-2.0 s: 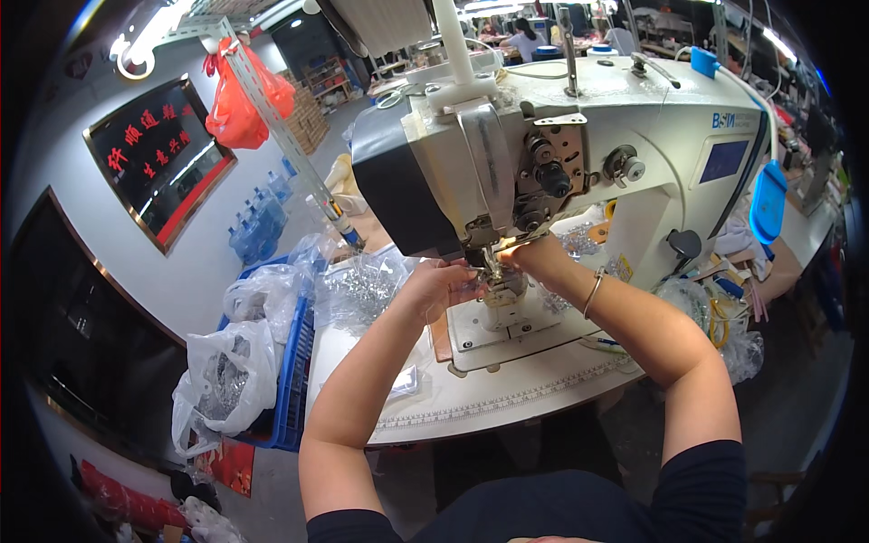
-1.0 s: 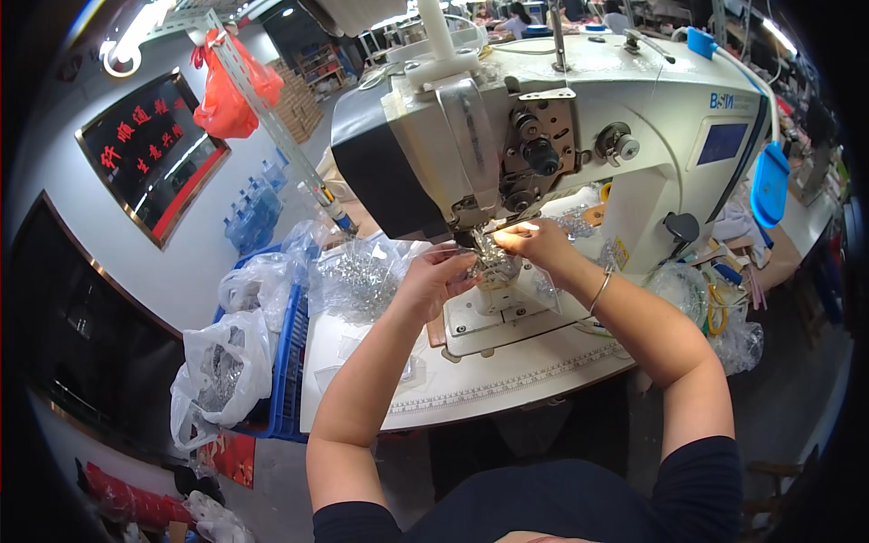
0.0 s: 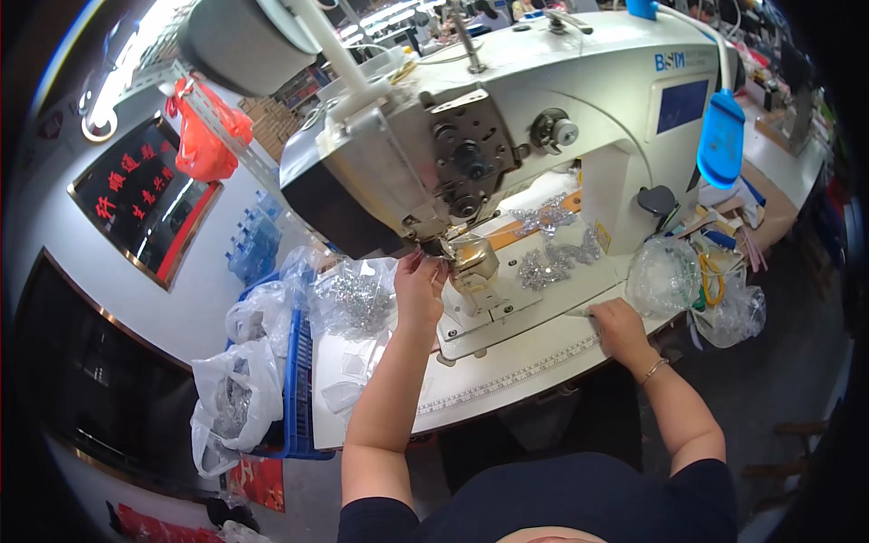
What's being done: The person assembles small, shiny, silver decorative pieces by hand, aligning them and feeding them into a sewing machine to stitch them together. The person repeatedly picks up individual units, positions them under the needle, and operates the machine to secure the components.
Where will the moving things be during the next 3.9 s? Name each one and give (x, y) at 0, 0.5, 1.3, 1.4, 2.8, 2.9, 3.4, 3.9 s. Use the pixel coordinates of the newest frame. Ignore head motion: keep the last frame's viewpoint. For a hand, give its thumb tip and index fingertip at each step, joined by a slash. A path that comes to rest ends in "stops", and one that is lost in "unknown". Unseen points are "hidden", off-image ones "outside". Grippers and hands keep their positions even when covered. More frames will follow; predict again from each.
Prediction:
silver rhinestone bow on clear strap: (429, 267) (422, 277) (395, 312) (404, 347) (461, 389) (469, 388) (468, 391) (468, 382)
green and blue thread snips: (580, 314) (486, 247) (561, 297) (562, 310) (550, 321) (550, 321) (550, 322) (479, 377)
left hand: (435, 254)/(425, 244) (423, 258)/(420, 251) (384, 292)/(380, 293) (386, 321)/(381, 321) (457, 414)/(458, 414) (466, 414)/(470, 413) (464, 420)/(468, 418) (464, 413)/(470, 411)
right hand: (598, 318)/(593, 306) (476, 262)/(487, 256) (557, 306)/(561, 297) (561, 319)/(565, 308) (478, 363)/(462, 352) (481, 362)/(466, 353) (558, 325)/(554, 306) (508, 377)/(497, 358)

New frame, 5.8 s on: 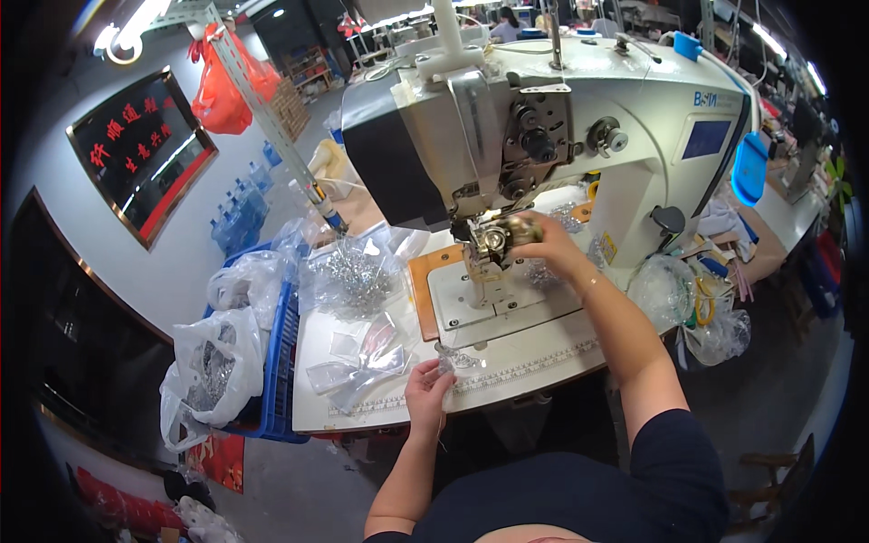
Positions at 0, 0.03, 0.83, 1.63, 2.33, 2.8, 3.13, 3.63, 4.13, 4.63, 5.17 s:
silver rhinestone bow on clear strap: (456, 361) (456, 361) (463, 365) (464, 368) (477, 349) (464, 351) (454, 352) (440, 354) (424, 354) (432, 364) (451, 370)
metal bobbin cover: (523, 232) (530, 231) hidden (526, 246) (528, 247) (529, 248) (530, 248) (494, 241) stops
left hand: (450, 375)/(438, 361) (450, 375)/(439, 362) (459, 379)/(449, 366) (459, 380)/(450, 368) (489, 366)/(480, 329) (494, 285)/(490, 263) (476, 266)/(475, 253) (434, 278)/(434, 268) (426, 366)/(408, 332) (421, 355)/(399, 318) (455, 429)/(451, 381)
right hand: (513, 255)/(510, 224) (524, 252)/(521, 224) (509, 242)/(512, 226) (524, 213)/(532, 205) (510, 249)/(516, 244) (519, 244)/(518, 238) (548, 264)/(540, 269) (527, 286)/(524, 257) (486, 369)/(487, 356) (449, 374)/(447, 363) (481, 362)/(466, 345)

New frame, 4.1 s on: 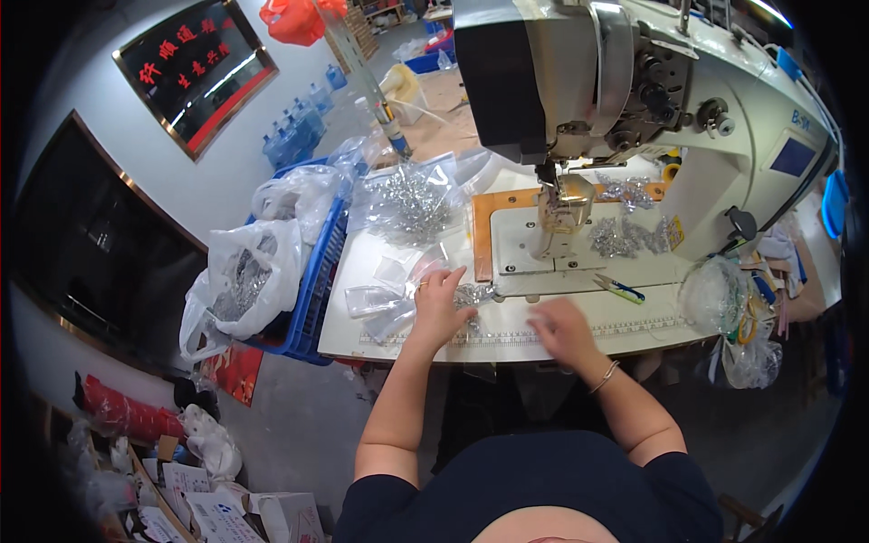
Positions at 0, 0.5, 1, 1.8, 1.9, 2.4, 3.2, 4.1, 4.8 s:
silver rhinestone bow on clear strap: (474, 295) (481, 307) (504, 317) (514, 307) (513, 308) (502, 304) (504, 310) (506, 318) (513, 319)
left hand: (470, 308)/(460, 269) (469, 295)/(455, 252) (492, 381)/(496, 329) (495, 332)/(488, 293) (496, 334)/(487, 292) (505, 318)/(485, 286) (494, 323)/(478, 292) (504, 329)/(487, 298) (506, 326)/(504, 296)
right hand: (532, 324)/(536, 311) (493, 321)/(493, 310) (535, 315)/(523, 294) (542, 307)/(542, 296) (541, 306)/(541, 296) (559, 302)/(567, 284) (565, 278)/(539, 276) (544, 292)/(545, 270) (510, 322)/(506, 303)

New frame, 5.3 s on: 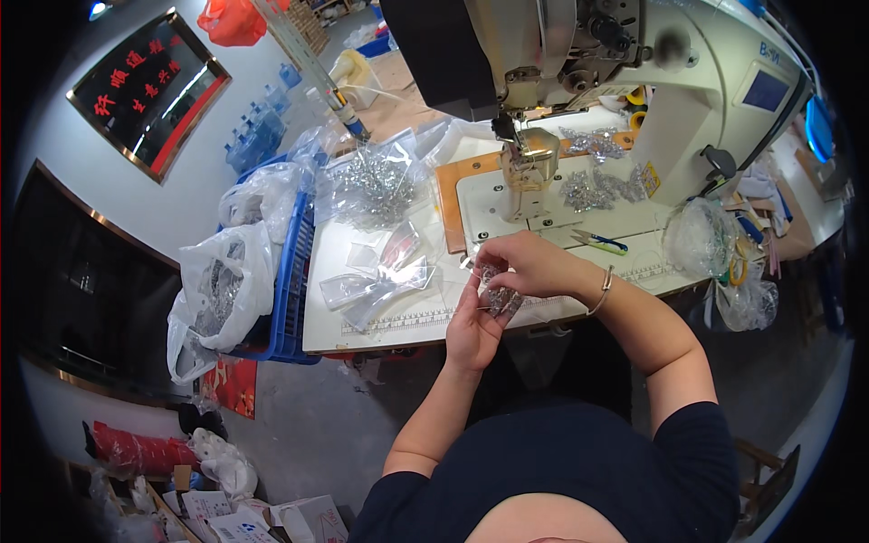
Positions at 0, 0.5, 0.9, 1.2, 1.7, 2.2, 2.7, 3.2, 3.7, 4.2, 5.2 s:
silver rhinestone bow on clear strap: (496, 289) (490, 287) (489, 294) (489, 295) (476, 294) (472, 296) (482, 294) (475, 285) (477, 292) (479, 294) (497, 300)
left hand: (469, 287)/(481, 264) (495, 300)/(477, 269) (485, 299)/(469, 275) (483, 300)/(466, 279) (475, 301)/(455, 280) (464, 304)/(444, 284) (477, 296)/(457, 277) (487, 296)/(471, 271) (493, 297)/(472, 265) (495, 302)/(467, 258) (510, 314)/(467, 255)
right hand: (494, 287)/(484, 264) (486, 290)/(479, 268) (529, 283)/(519, 251) (532, 296)/(518, 269) (521, 280)/(528, 270) (502, 291)/(503, 287) (521, 284)/(529, 261) (497, 294)/(484, 273) (497, 305)/(485, 294) (511, 306)/(496, 300) (504, 301)/(510, 293)

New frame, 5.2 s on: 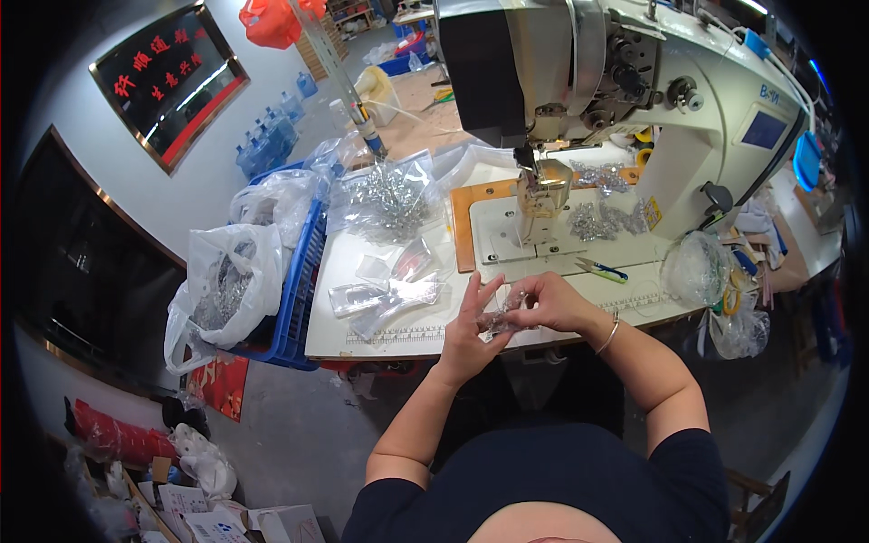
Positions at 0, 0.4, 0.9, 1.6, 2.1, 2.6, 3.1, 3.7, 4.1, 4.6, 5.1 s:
silver rhinestone bow on clear strap: (504, 318) (508, 308) (499, 310) (495, 304) (522, 308) (550, 268) (539, 219) (555, 249) (555, 271) (556, 269) (547, 252)
left hand: (515, 332)/(479, 273) (506, 321)/(502, 305) (488, 316)/(487, 310) (486, 318)/(493, 306) (512, 328)/(515, 290) (539, 272)/(540, 254) (522, 195)/(522, 195) (496, 182)/(494, 179) (530, 202)/(537, 196) (540, 211)/(546, 197) (496, 186)/(489, 179)
right hand: (510, 320)/(515, 312) (510, 318)/(514, 305) (504, 310)/(513, 299) (524, 299)/(511, 305) (531, 297)/(531, 304) (560, 251)/(560, 255) (554, 205)/(565, 214) (569, 240)/(570, 243) (570, 263)/(577, 265) (570, 262)/(585, 265) (560, 241)/(557, 242)

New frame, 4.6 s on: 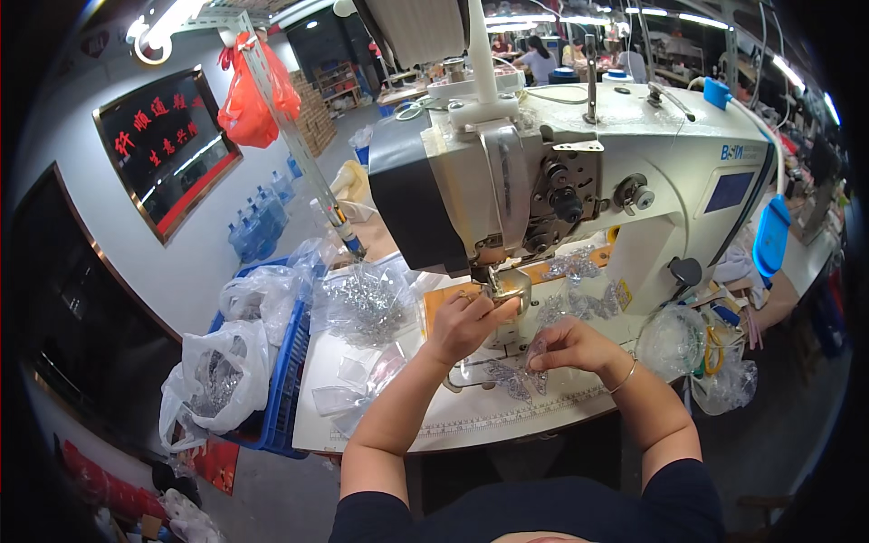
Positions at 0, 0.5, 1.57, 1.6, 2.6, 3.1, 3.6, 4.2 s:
silver rhinestone bow on clear strap: (519, 373) (509, 358) (496, 305) (496, 304) (494, 295) (493, 295) (494, 293) (497, 380)
left hand: (503, 317)/(506, 305) (459, 296)/(454, 288) (486, 296)/(487, 297) (486, 296)/(486, 293) (477, 294)/(481, 294) (478, 291)/(479, 299) (474, 293)/(476, 282) (488, 388)/(494, 366)
right hand: (532, 366)/(548, 366) (522, 347)/(520, 347) (508, 287)/(524, 293) (507, 288)/(523, 294) (501, 278)/(495, 277) (503, 281)/(496, 275) (501, 272)/(499, 272) (546, 349)/(543, 325)

